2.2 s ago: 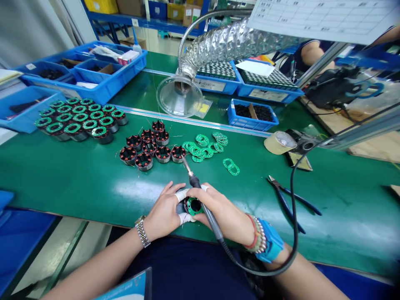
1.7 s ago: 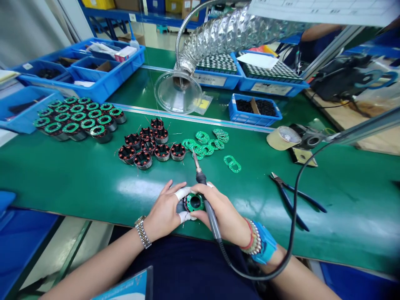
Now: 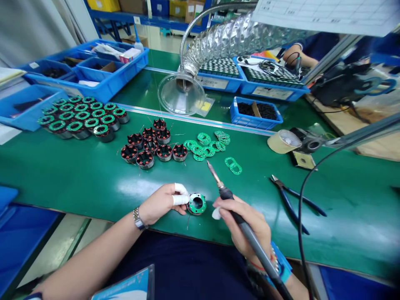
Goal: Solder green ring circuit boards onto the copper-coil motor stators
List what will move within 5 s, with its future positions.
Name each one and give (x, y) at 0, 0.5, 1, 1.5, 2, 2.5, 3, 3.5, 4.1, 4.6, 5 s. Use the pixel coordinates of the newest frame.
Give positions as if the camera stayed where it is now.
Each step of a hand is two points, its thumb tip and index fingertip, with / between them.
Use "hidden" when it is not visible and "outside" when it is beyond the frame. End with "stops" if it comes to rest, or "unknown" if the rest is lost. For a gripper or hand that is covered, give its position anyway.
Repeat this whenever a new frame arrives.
soldering iron: (242, 225) (262, 226) (259, 221) (258, 218) (227, 210) (275, 202) (268, 207) (270, 220) (259, 222) stops
thin solder wire: hidden hidden hidden hidden hidden hidden hidden (153, 108) (156, 115) (139, 117) (142, 108)
left hand: (195, 200)/(189, 201) (193, 201)/(187, 203) (192, 201)/(187, 203) (191, 201)/(187, 203) (191, 201)/(187, 203) (183, 185)/(181, 187) (195, 127)/(191, 128) (174, 203)/(181, 202) (178, 206)/(183, 207) (164, 199)/(169, 188) (191, 199)/(188, 204)
right hand: (222, 211)/(217, 206) (233, 215)/(227, 207) (229, 212)/(224, 206) (234, 210)/(228, 201) (209, 208)/(205, 198) (254, 191)/(256, 179) (250, 198)/(252, 185) (248, 215)/(242, 202) (232, 214)/(224, 209) unknown

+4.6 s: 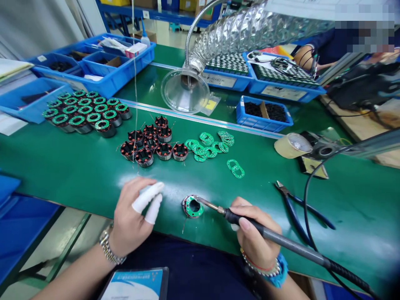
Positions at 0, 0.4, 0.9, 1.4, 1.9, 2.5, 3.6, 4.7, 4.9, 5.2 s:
soldering iron: (257, 231) (256, 230) (254, 230) (255, 226) (214, 213) (214, 216) (213, 217) (245, 246) (265, 244) (328, 192)
thin solder wire: (136, 112) (139, 100) stops
left hand: (160, 199)/(165, 188) (188, 201)/(185, 205) (188, 202)/(184, 204) (188, 203)/(185, 204) (188, 202)/(186, 203) (187, 218)/(184, 213) (188, 212)/(183, 211) (185, 209)/(182, 211) stops

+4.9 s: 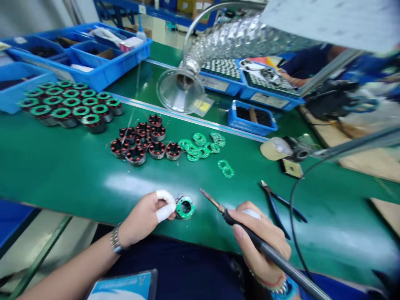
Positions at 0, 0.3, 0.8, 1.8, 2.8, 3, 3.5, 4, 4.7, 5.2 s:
soldering iron: (253, 238) (305, 191) (294, 215) (222, 219) (245, 223) (256, 224) (245, 244) (238, 245) (236, 246) (238, 232)
blue-handled wire cutters: (278, 203) (278, 203) (278, 202) (203, 219) (225, 213) (235, 213) (240, 214) stops
left hand: (177, 208)/(174, 210) (178, 207)/(176, 210) (179, 208)/(176, 210) (180, 216)/(173, 211) (179, 211)/(175, 212) stops
right hand: (236, 228)/(229, 216) (287, 170)/(289, 163) (269, 216)/(289, 200) (206, 225)/(208, 212) (224, 222)/(229, 211) (235, 224)/(243, 211) (229, 235)/(222, 224) (216, 235)/(205, 228) (215, 233)/(204, 226) (222, 229)/(215, 217)

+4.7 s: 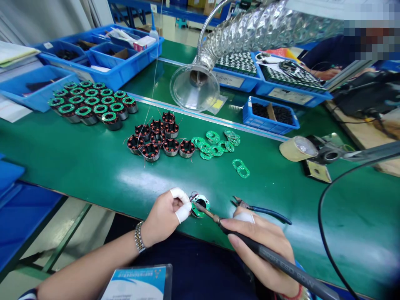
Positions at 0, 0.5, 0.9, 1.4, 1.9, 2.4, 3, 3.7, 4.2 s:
soldering iron: (258, 248) (260, 234) (222, 215) (221, 216) (221, 216) (221, 216) (229, 217) stops
left hand: (192, 207)/(188, 208) (192, 207)/(187, 208) (189, 207)/(187, 208) (193, 204)/(191, 212) (183, 209)/(190, 204) (190, 220)/(198, 207) (191, 204)/(195, 199) (192, 201)/(201, 200) (190, 208)/(198, 205)
right hand: (232, 232)/(221, 225) (240, 229)/(233, 216) (203, 216)/(205, 201) (204, 215)/(205, 202) (203, 215)/(205, 202) (203, 214)/(205, 202) (208, 221)/(211, 201) stops

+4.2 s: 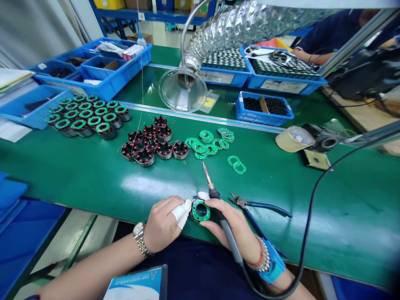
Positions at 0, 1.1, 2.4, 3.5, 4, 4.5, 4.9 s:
soldering iron: (221, 215) (220, 215) (229, 215) hidden (279, 200) stops
stator with green ring board: (200, 211) (200, 212) (204, 210) (78, 137) stops
blue-handled wire cutters: (254, 212) (254, 212) hidden hidden (301, 204) stops
thin solder wire: (143, 98) (143, 98) (143, 98) (143, 98) (143, 98) (143, 98) (148, 79)
left hand: (186, 210)/(193, 206) (193, 209)/(190, 206) (188, 229)/(187, 194) (106, 150)/(111, 135) (147, 162)/(143, 145) (150, 155)/(153, 156) (150, 149)/(150, 152)

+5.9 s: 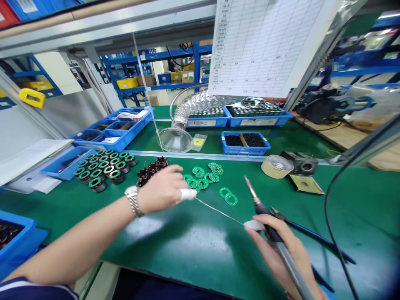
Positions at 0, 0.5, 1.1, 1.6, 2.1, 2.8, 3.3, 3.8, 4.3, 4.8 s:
soldering iron: (273, 233) (297, 219) (279, 229) (242, 248) (219, 248) (298, 231) (314, 247) (250, 261) (245, 259) (257, 255)
blue-handled wire cutters: (300, 233) (300, 233) (300, 233) (300, 233) (300, 233) (289, 225) (298, 232) (235, 255) (232, 255) (244, 244)
thin solder wire: (159, 142) (123, 73) hidden hidden hidden hidden hidden hidden hidden hidden
bare copper-coil stator: (178, 188) (178, 188) (178, 190) (183, 241) (183, 244) (183, 242) (188, 240) (193, 238) (193, 238) (184, 243)
left hand: (189, 194)/(195, 199) (171, 118)/(173, 121) (175, 201)/(178, 194) (175, 267)/(173, 221) (187, 266)/(187, 229) (170, 255)/(173, 211) (201, 246)/(207, 244) (203, 242)/(203, 245) (202, 243)/(202, 245) (167, 225)/(166, 217)
right hand: (250, 228)/(253, 221) (275, 210)/(282, 204) (259, 218)/(263, 206) (224, 240)/(223, 226) (200, 242)/(198, 228) (272, 230)/(284, 214) (290, 242)/(300, 229) (234, 264)/(233, 245) (232, 263)/(229, 247) (240, 252)/(239, 235)

